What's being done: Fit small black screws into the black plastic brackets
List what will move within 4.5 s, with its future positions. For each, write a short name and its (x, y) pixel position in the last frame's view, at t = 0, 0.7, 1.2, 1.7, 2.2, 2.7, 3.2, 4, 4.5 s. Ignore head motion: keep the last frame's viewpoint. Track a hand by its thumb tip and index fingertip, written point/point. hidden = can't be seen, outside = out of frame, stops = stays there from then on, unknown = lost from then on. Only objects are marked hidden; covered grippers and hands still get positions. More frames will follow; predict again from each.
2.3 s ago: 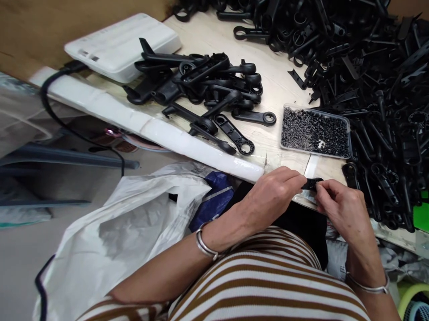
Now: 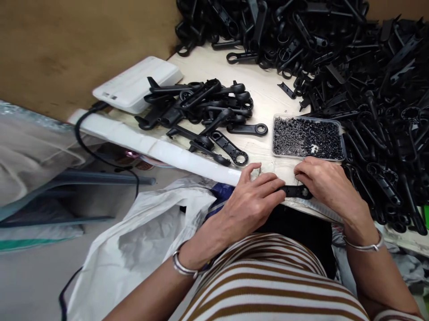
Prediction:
black plastic bracket with ring end: (292, 191) (275, 183) (275, 183) (275, 183) (275, 183) (275, 183) (275, 183) (275, 183) (304, 190)
left hand: (279, 194)/(283, 200) (315, 181)/(318, 187) (313, 176)/(323, 179) (321, 183)/(321, 190) (332, 193)/(331, 200) (341, 203)/(339, 200) (339, 205)/(340, 202) (321, 195)/(329, 196) (290, 195)/(296, 192)
right hand: (297, 174)/(300, 182) (331, 190)/(329, 188) (332, 192)/(333, 187) (361, 196)/(360, 194) (359, 201)/(358, 198) (343, 201)/(344, 197) (337, 202)/(336, 199) (334, 199)/(330, 198) (325, 197)/(321, 200)

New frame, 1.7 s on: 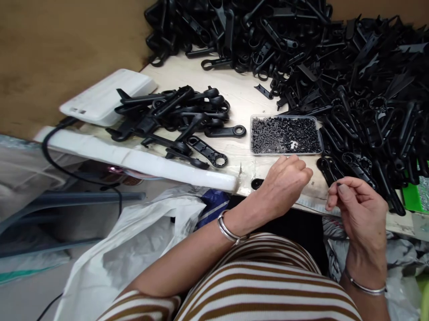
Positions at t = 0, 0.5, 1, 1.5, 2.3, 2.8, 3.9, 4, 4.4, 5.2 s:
black plastic bracket with ring end: (259, 184) (259, 184) (259, 184) (259, 184) (259, 184) (288, 186) (288, 187) (289, 186) (291, 186) (285, 188)
left hand: (301, 176)/(302, 183) (312, 185)/(313, 192) (315, 192)/(314, 189) (314, 194)/(314, 192) (299, 188)/(307, 188) (273, 192)/(278, 188) (274, 190)/(280, 188) (274, 190)/(281, 188) (275, 192)/(282, 190) (277, 190)/(279, 187)
right hand: (337, 184)/(337, 183) (336, 190)/(336, 187) (319, 191)/(321, 187) (315, 192)/(313, 190) (312, 190)/(309, 190) (305, 189)/(302, 193) (291, 190)/(287, 191) (293, 189)/(289, 190) (293, 189)/(292, 195) (290, 189)/(289, 196)

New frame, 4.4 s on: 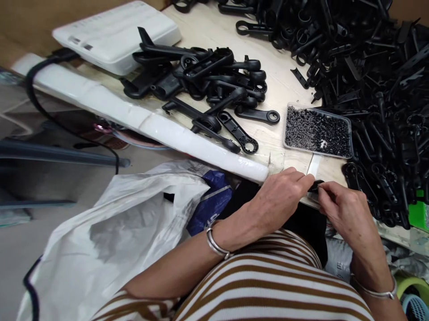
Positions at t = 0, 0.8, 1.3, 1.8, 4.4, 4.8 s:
black plastic bracket with ring end: (258, 115) (258, 115) (258, 115) (258, 115) (276, 117) (256, 127)
left hand: (302, 190)/(308, 189) (303, 188)/(308, 186) (322, 187)/(320, 188) (316, 185)/(321, 183) (270, 120)/(274, 128) (245, 121)/(258, 130)
right hand: (320, 189)/(315, 195) (317, 189)/(313, 196) (327, 185)/(331, 173) (322, 179)/(324, 167) (341, 188)/(340, 172) (341, 188)/(339, 174)

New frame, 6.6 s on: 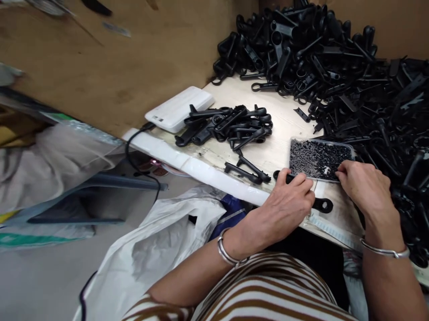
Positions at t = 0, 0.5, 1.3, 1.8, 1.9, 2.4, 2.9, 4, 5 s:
left hand: (306, 198)/(307, 203) (310, 202)/(308, 203) (310, 165)/(309, 173) (319, 172)/(323, 176) (321, 177)/(325, 181) (327, 184)/(331, 188) (326, 188)/(333, 192) (311, 206)/(310, 203) (307, 211)/(307, 214)
right hand: (340, 172)/(339, 174) (341, 178)/(340, 175) (344, 187)/(343, 184) (331, 180)/(329, 177) (331, 181)/(331, 177) (331, 186)/(334, 181) (330, 190)/(325, 188) (344, 212)/(341, 213) (331, 222)/(331, 230)

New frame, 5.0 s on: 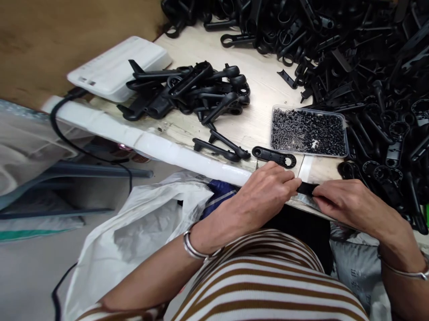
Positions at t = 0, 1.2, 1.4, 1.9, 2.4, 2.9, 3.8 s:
black plastic bracket with ring end: (306, 188) (307, 191) (306, 190) (307, 190) (306, 190) (306, 191) (316, 190)
left hand: (292, 188)/(292, 191) (297, 192)/(293, 195) (297, 193)/(295, 195) (298, 194)/(296, 196) (296, 192)/(294, 199) (300, 191)/(298, 196) (310, 198)/(307, 196)
right hand: (316, 198)/(316, 205) (323, 198)/(317, 200) (320, 199)/(315, 201) (317, 195)/(315, 200) (318, 196)/(319, 211) (319, 192)/(318, 198) (320, 189)/(322, 177)

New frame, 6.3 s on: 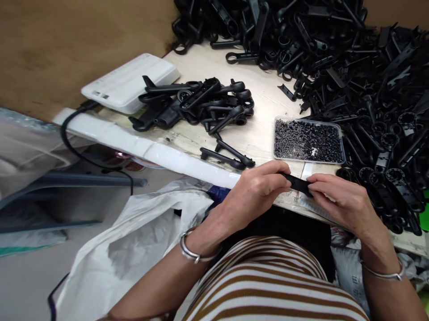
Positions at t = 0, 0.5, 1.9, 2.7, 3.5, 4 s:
left hand: (287, 181)/(290, 190) (288, 184)/(291, 190) (279, 180)/(284, 190) (282, 140)/(282, 153) (301, 146)/(301, 156) (304, 151)/(305, 148)
right hand: (315, 193)/(307, 191) (314, 192)/(309, 191) (319, 182)/(312, 179) (314, 150)/(311, 158) (314, 150)/(310, 155) (317, 151)/(311, 153)

